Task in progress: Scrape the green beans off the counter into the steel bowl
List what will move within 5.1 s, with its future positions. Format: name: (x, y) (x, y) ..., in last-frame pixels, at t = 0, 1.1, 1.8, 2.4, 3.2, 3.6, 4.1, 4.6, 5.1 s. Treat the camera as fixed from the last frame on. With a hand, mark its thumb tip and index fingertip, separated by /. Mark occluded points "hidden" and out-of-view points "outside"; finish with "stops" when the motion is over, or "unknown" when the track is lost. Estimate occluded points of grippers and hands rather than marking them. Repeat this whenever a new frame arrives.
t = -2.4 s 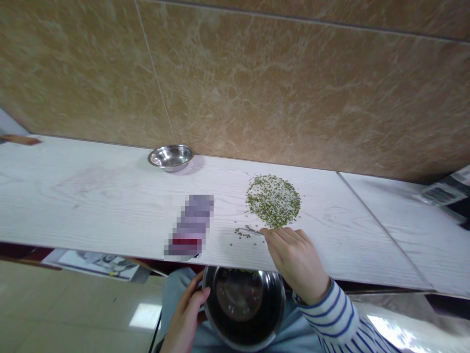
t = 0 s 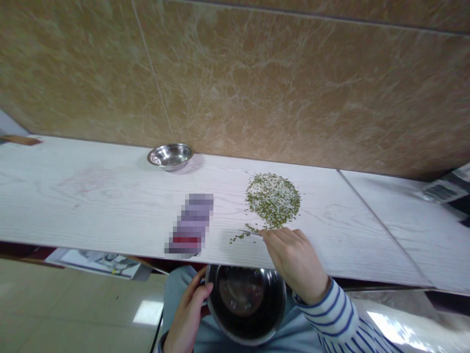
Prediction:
large steel bowl: (245, 303) (249, 302) (248, 303) (243, 303) (245, 301) (248, 302) (253, 305) stops
thin metal scraping tool: (252, 231) (267, 241) (250, 240) (239, 234) (242, 257) (246, 265) (253, 255) (253, 266) (270, 243)
left hand: (207, 279)/(209, 267) (210, 279)/(210, 268) (210, 280)/(211, 268) (206, 281)/(208, 269) (206, 281)/(208, 269) (209, 281)/(210, 269) (215, 282)/(216, 269) stops
right hand: (267, 238)/(259, 235) (286, 250)/(276, 246) (266, 252)/(257, 244) (255, 240)/(246, 235) (260, 252)/(251, 254) (267, 259)/(256, 262) (272, 261)/(262, 258) (272, 273)/(261, 270) (287, 253)/(277, 247)

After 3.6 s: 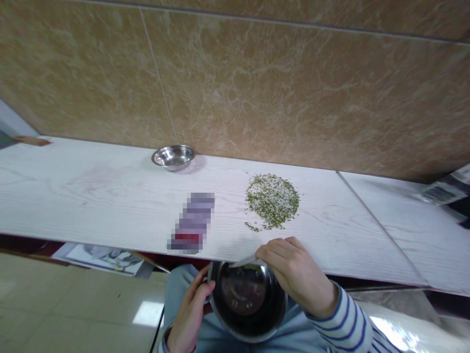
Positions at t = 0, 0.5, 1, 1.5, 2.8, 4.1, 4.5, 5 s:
large steel bowl: (247, 298) (252, 301) (254, 303) (251, 301) (252, 293) (258, 296) (258, 298) (259, 300)
thin metal scraping tool: (245, 261) (252, 252) (251, 262) (268, 241) (275, 205) (274, 221) (275, 223) (279, 238)
left hand: (209, 277)/(211, 266) (215, 278)/(216, 267) (216, 280)/(217, 268) (214, 279)/(214, 266) (216, 272)/(215, 264) (223, 272)/(221, 265) stops
right hand: (264, 256)/(254, 258) (270, 257)/(261, 255) (269, 269)/(259, 266) (284, 251)/(275, 245) (286, 212)/(280, 208) (287, 230)/(278, 224) (288, 233)/(279, 226) (293, 246)/(282, 238)

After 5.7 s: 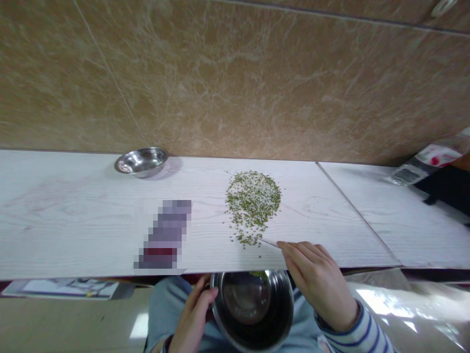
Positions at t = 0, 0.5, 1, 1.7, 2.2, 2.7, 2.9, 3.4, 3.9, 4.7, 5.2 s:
thin metal scraping tool: (270, 243) (272, 245) (275, 248) (273, 249) (270, 245) (268, 251) (267, 250) (267, 243) (263, 247) stops
right hand: (286, 252)/(276, 245) (292, 257)/(280, 249) (295, 260)/(284, 253) (294, 261)/(282, 253) (289, 257)/(278, 251) (287, 261)/(276, 255) (287, 260)/(276, 253) (284, 253)/(275, 248) (281, 258)/(270, 253) (281, 255)/(270, 249) (280, 254)/(269, 248)

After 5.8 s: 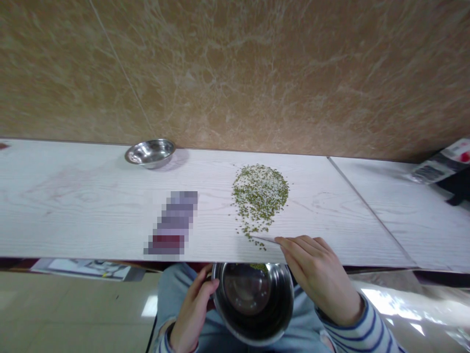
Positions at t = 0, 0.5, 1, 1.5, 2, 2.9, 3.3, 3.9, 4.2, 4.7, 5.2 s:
large steel bowl: (253, 301) (252, 301) (253, 302) (252, 302) (252, 302) (251, 301) (250, 301) (248, 301) (246, 301) (243, 301) (241, 303)
thin metal scraping tool: (266, 238) (264, 242) (261, 239) (263, 235) (260, 233) (257, 237) (255, 236) (249, 233) (245, 234) (240, 236) (235, 249)
left hand: (214, 275)/(213, 264) (214, 277)/(214, 265) (214, 277)/(215, 265) (212, 277)/(213, 265) (212, 276)/(213, 265) (212, 276)/(214, 264) (211, 277)/(213, 264) (209, 277)/(211, 265) (206, 277)/(208, 265) (204, 278)/(206, 266) (202, 279)/(207, 267)
right hand: (285, 247)/(274, 241) (284, 250)/(272, 245) (280, 248)/(269, 243) (279, 244)/(270, 239) (276, 242)/(268, 237) (274, 244)/(264, 238) (272, 244)/(262, 239) (264, 239)/(256, 234) (261, 240)/(253, 235) (259, 239)/(249, 237) (257, 246)/(246, 247)

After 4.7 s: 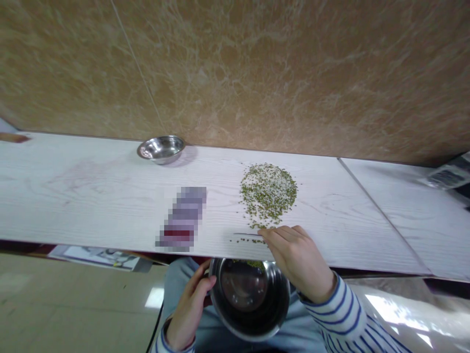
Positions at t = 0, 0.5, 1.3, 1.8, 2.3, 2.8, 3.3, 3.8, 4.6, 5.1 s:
large steel bowl: (250, 297) (248, 299) (264, 304) (262, 305) (250, 312) (248, 310) (245, 300) (250, 297) (252, 294) (255, 292)
thin metal scraping tool: (249, 233) (244, 246) (274, 238) (259, 244) (250, 257) (267, 250) (287, 233) (258, 232) (270, 195) (273, 203)
left hand: (211, 272)/(213, 261) (210, 273)/(214, 262) (225, 274)/(229, 262) (223, 277)/(227, 262) (207, 283)/(214, 273) (206, 284)/(213, 273) (207, 277)/(209, 266) (211, 277)/(215, 268) (212, 276)/(216, 267) (217, 272)/(220, 264)
right hand: (268, 237)/(258, 235) (266, 243)/(254, 245) (296, 248)/(285, 243) (277, 258)/(267, 250) (271, 268)/(259, 262) (291, 261)/(278, 254) (306, 246)/(296, 238) (275, 239)/(266, 233) (284, 200)/(276, 196) (287, 210)/(279, 206)

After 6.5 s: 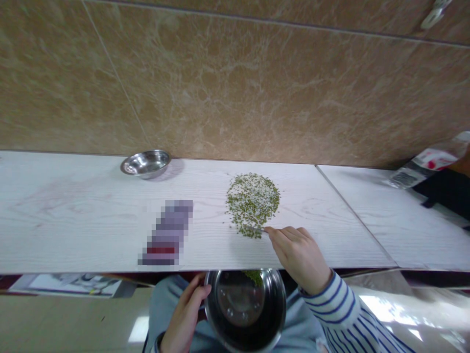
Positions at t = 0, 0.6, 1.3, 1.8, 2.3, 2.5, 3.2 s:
thin metal scraping tool: (256, 229) (258, 233) (254, 239) (253, 245) (263, 238) (257, 242) (260, 237)
right hand: (274, 234)/(266, 230) (274, 240)/(264, 235) (272, 245)/(262, 239) (271, 252)/(261, 246) (279, 246)/(271, 240) stops

